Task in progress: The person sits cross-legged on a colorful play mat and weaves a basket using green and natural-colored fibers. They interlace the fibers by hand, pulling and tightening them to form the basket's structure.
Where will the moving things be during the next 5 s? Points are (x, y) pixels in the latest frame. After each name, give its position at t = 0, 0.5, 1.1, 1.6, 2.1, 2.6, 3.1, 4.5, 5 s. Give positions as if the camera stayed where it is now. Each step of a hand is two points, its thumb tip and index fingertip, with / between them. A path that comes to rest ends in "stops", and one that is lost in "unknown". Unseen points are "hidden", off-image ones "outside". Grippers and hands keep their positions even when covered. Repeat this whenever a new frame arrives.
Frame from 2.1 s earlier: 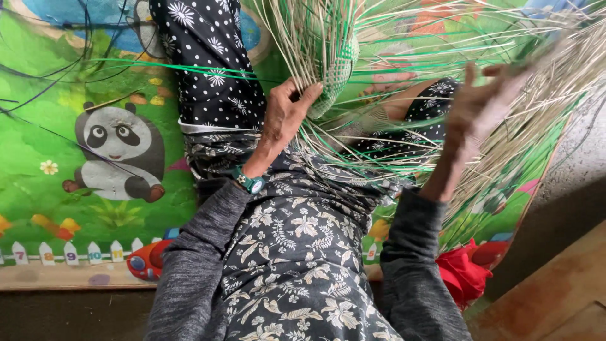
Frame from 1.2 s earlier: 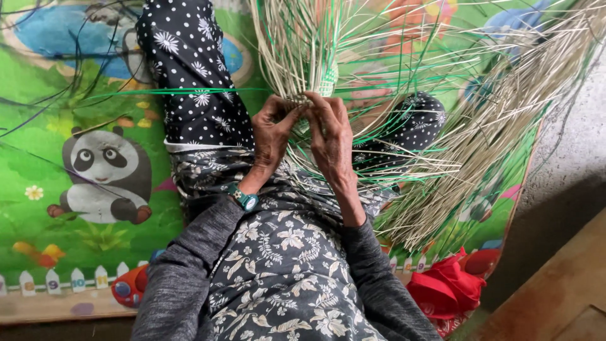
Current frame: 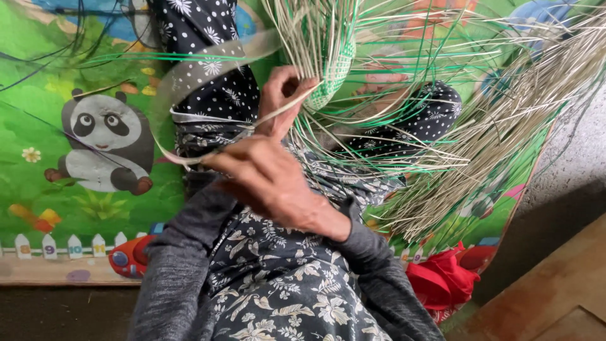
green and natural woven basket: (325, 62) (329, 62) (328, 65) (334, 67) (336, 71) (338, 67) (342, 65) (336, 68) (335, 68)
left hand: (313, 84)/(304, 77) (316, 77)/(297, 83) (313, 91)/(308, 101) (323, 96)/(314, 105) (321, 95)/(314, 106) (325, 95)/(319, 106) (323, 98)/(318, 108) (317, 100)/(319, 93) (324, 104)/(325, 109)
right hand: (225, 182)/(217, 157) (342, 143)/(339, 141) (325, 131)/(324, 117) (313, 135)/(317, 114) (310, 135)/(327, 116) (342, 122)/(351, 100) (337, 126)/(343, 91) (324, 96)/(323, 93) (322, 95)/(324, 91)

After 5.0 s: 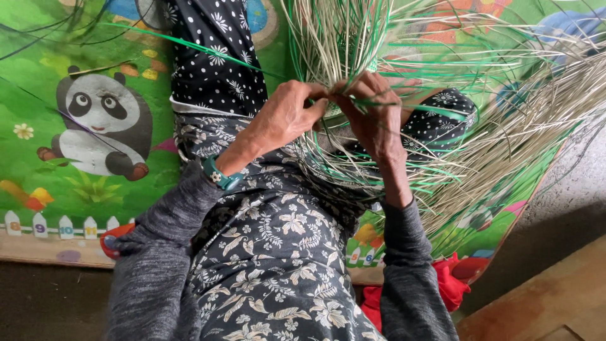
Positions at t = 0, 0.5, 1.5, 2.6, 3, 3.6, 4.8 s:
left hand: (331, 106)/(331, 111) (324, 96)/(322, 108) (320, 95)/(316, 99) (322, 96)/(316, 103) (324, 103)/(318, 105) (328, 97)/(325, 100) (325, 102)/(326, 99)
right hand: (330, 96)/(332, 92) (334, 108)/(318, 107) (322, 105)/(321, 104) (335, 107)/(327, 104) (340, 96)/(329, 92) (339, 112)/(326, 107) (337, 90)/(338, 80)

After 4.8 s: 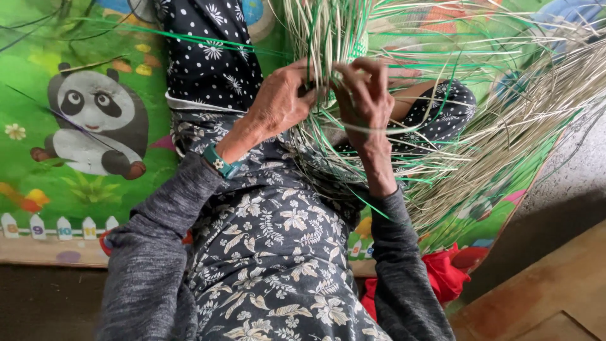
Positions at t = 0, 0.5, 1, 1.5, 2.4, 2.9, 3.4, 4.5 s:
green and natural woven basket: (339, 55) (339, 57) (341, 51) (339, 63) (335, 73) (336, 75) (333, 62) (338, 59)
left hand: (323, 92)/(324, 88) (327, 86)/(327, 85) (334, 91)/(333, 80) (333, 84)/(332, 87) (334, 37)/(317, 37) (323, 80)/(302, 74) (332, 84)/(304, 88) (330, 76)/(314, 82)
right hand: (335, 79)/(336, 67) (336, 101)/(331, 95) (332, 78)/(333, 66) (334, 123)/(336, 110) (342, 112)/(324, 127) (344, 117)/(329, 127) (532, 216)/(577, 225) (325, 79)/(331, 86)

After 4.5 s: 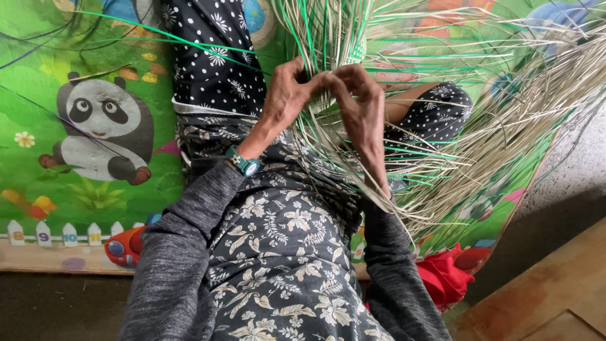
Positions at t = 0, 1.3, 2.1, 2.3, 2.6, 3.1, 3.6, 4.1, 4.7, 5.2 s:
green and natural woven basket: (335, 59) (334, 52) (358, 54) (360, 51) (358, 52) (357, 51) (350, 54) (353, 48) (346, 52) (348, 65)
left hand: (328, 76)/(313, 82) (311, 87)/(310, 97) (333, 89)/(331, 93) (335, 90)/(333, 93) (331, 86)/(333, 86) (336, 88)/(338, 91) (328, 82)/(329, 89) (331, 83)/(332, 81) (319, 80)/(321, 86) (318, 84)/(321, 88)
right hand: (324, 77)/(329, 83) (320, 99)/(329, 78) (343, 91)/(338, 82) (343, 82)/(340, 80) (342, 81)/(339, 84) (340, 85)/(336, 80) (338, 98)/(334, 93) (341, 87)/(346, 77) (340, 89)/(333, 90) (333, 100)/(331, 96)

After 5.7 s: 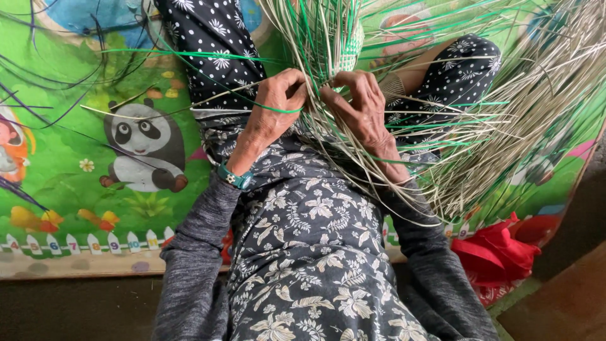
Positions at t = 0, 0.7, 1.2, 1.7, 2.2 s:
left hand: (310, 85)/(311, 89) (314, 88)/(317, 92) (321, 95)/(320, 94) (313, 91)/(313, 96) (308, 101)/(322, 90)
right hand: (325, 94)/(321, 90) (330, 104)/(326, 101) (328, 77)/(329, 78) (329, 98)/(322, 93) (319, 85)/(323, 80)

